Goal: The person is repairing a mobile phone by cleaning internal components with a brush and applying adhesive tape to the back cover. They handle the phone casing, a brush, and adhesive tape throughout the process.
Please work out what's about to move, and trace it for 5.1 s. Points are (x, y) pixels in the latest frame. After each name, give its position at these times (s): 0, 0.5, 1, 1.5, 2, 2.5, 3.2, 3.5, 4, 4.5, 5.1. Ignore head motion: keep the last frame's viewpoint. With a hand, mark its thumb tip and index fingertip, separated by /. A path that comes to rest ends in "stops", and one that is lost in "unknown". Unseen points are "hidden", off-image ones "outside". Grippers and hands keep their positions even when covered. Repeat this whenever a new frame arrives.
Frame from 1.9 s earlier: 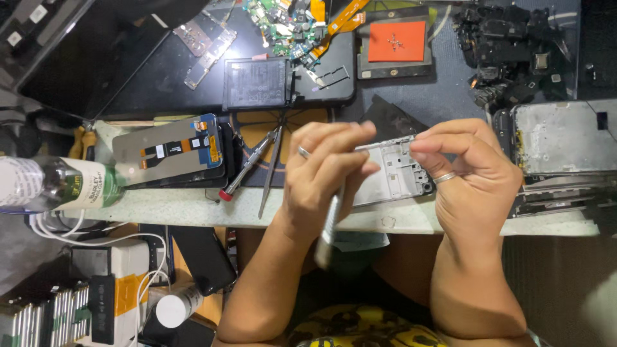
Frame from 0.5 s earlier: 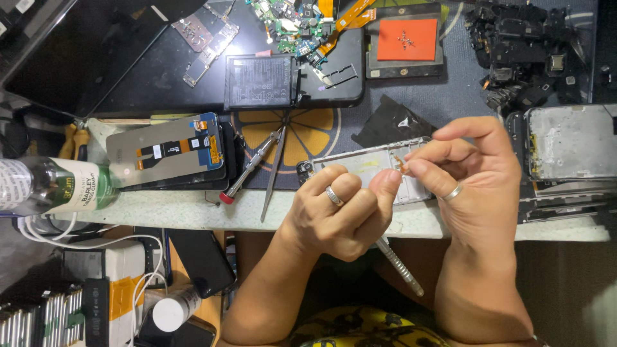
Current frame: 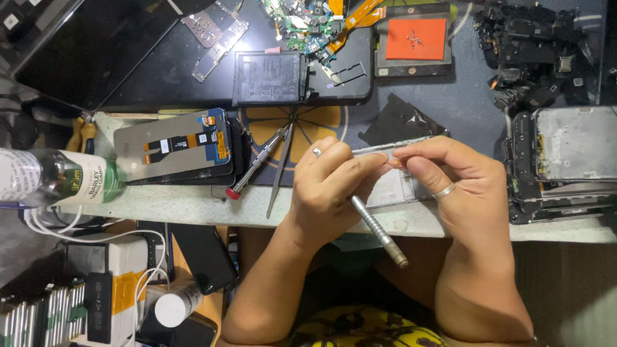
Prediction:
silver craft knife: (369, 220) (377, 225) (379, 225) (339, 151) (336, 151) stops
small orange flex cable: (396, 164) (403, 165) (404, 168) (403, 169) (401, 171) stops
left hand: (388, 168)/(381, 159) (381, 172)/(382, 155) (380, 176)/(390, 159) (383, 171)/(381, 165) (383, 174)/(379, 172) (380, 175)/(376, 175) stops
right hand: (410, 162)/(403, 152) (413, 163)/(407, 162) (413, 163)/(408, 155) (415, 163)/(412, 156) (413, 168)/(409, 159) stops

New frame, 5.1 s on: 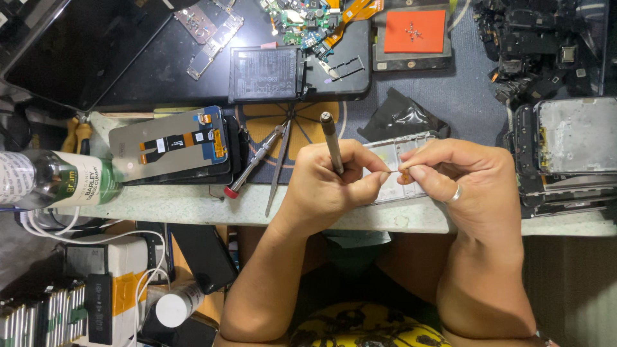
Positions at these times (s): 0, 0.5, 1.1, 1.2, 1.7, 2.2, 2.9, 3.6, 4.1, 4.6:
right hand: (413, 171)/(411, 163) (414, 171)/(410, 160) (414, 168)/(410, 157) (413, 168)/(410, 158) (414, 168)/(410, 158) (421, 165)/(408, 157) stops

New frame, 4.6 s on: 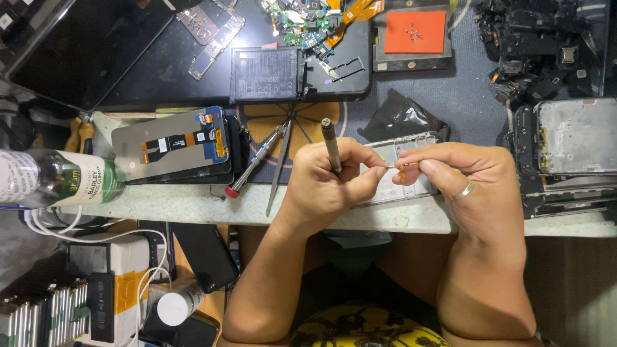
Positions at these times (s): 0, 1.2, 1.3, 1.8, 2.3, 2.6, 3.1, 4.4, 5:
silver craft knife: (333, 149) (331, 151) (332, 156) (339, 155) (374, 198) (389, 226) (388, 224) (365, 194) (388, 219)
small orange flex cable: (401, 171) (397, 169) (398, 170) (402, 170) (407, 171) (400, 161) (402, 165) (406, 157) (406, 162)
left hand: (380, 173)/(376, 171) (380, 173)/(375, 170) (382, 174)/(377, 169) (382, 169)/(376, 173) (391, 170)/(382, 160) (387, 172)/(388, 163) (389, 168)/(390, 163) (387, 165)/(384, 156) (396, 169)/(392, 167)
right hand: (426, 166)/(409, 157) (412, 173)/(407, 157) (411, 169)/(409, 157) (414, 168)/(405, 158) (417, 164)/(413, 154) (414, 167)/(413, 153) (414, 166)/(412, 152) (409, 165)/(433, 101) (415, 161)/(459, 105)

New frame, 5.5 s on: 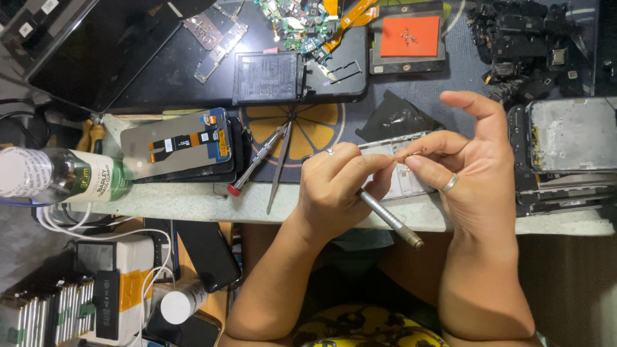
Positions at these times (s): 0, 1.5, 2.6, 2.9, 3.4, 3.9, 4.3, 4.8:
silver craft knife: (379, 208) (247, 72) (246, 20) (309, 166) (333, 176) (276, 188) (318, 321) (329, 317)
phone casing frame: (376, 173) (376, 173) (376, 173) (376, 173) (380, 189) (367, 191) (360, 214) (335, 199)
black adhesive sheet: (397, 118) (397, 118) (397, 118) (397, 118) (407, 155) (434, 167) (453, 131) (383, 155)
left hand: (387, 164)/(385, 161) (212, 57)/(221, 46) (227, 36)/(216, 38) (300, 171)/(300, 132) (332, 210)/(326, 159) (309, 198)/(299, 174) (317, 261)/(315, 266) (314, 253)/(318, 260)
right hand: (409, 160)/(450, 97) (403, 157)/(409, 131) (521, 125)/(522, 128) (544, 137)/(522, 144) (435, 160)/(440, 138) (425, 179)/(428, 156) (500, 143)/(488, 145) (438, 193)/(426, 187)

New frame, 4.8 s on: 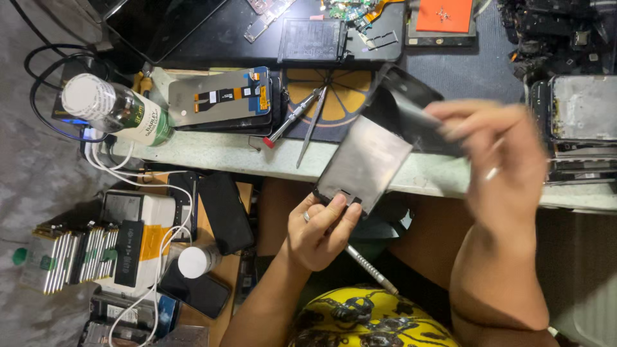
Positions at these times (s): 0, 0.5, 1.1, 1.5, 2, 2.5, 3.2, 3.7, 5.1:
silver craft knife: (361, 260) (398, 258) (411, 197) (410, 198) (404, 192) (299, 146) (308, 172) (331, 207) (333, 207)
phone casing frame: (379, 145) (418, 136) (443, 155) (443, 161) (433, 163) (413, 158) (417, 144) stops
black adhesive sheet: (419, 120) (414, 143) (441, 157) (441, 163) (430, 170) (409, 162) (419, 140) stops
left hand: (348, 205)/(355, 205) (383, 208)/(395, 203) (416, 176)/(419, 142) (414, 179)/(417, 145) (413, 172)/(406, 143) (335, 138)/(356, 138) (352, 142)/(352, 126) (354, 174)/(356, 159) (355, 174)/(357, 158)
right hand: (480, 134)/(466, 135) (462, 107)/(470, 79) (463, 106)/(477, 68) (455, 111)/(469, 70) (421, 153)/(427, 111) (407, 159)/(414, 117) (362, 176)/(387, 137) (360, 172)/(387, 132) (361, 172)/(377, 134)

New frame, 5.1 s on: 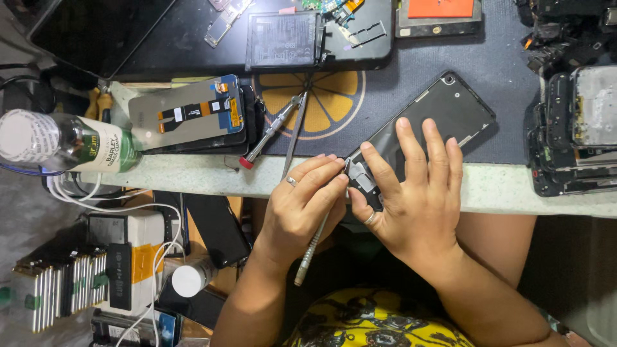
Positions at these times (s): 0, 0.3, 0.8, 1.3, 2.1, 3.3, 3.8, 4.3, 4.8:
silver craft knife: (319, 231) (316, 232) (326, 231) (327, 233) (325, 233) (345, 225) (353, 220) (356, 220) (347, 236)
phone casing frame: (420, 141) (421, 142) (420, 141) (421, 141) (418, 143) (417, 155) (417, 153) (420, 155) (414, 159)
black adhesive sheet: (422, 136) (423, 137) (422, 136) (423, 136) (420, 138) (421, 147) (421, 145) (424, 147) (418, 151)
left hand: (343, 190)/(344, 175) (342, 189)/(343, 176) (349, 192)/(348, 171) (348, 193)/(348, 169) (346, 196)/(347, 170) (359, 190)/(369, 162) (367, 185)/(376, 155) (368, 188)/(378, 156) (361, 199)/(367, 171)
right hand: (351, 185)/(366, 141) (351, 184)/(366, 142) (353, 188)/(363, 144) (354, 187)/(364, 143) (351, 187)/(379, 144) (350, 202)/(380, 163) (346, 208)/(381, 162) (345, 209)/(389, 174) (358, 208)/(382, 176)

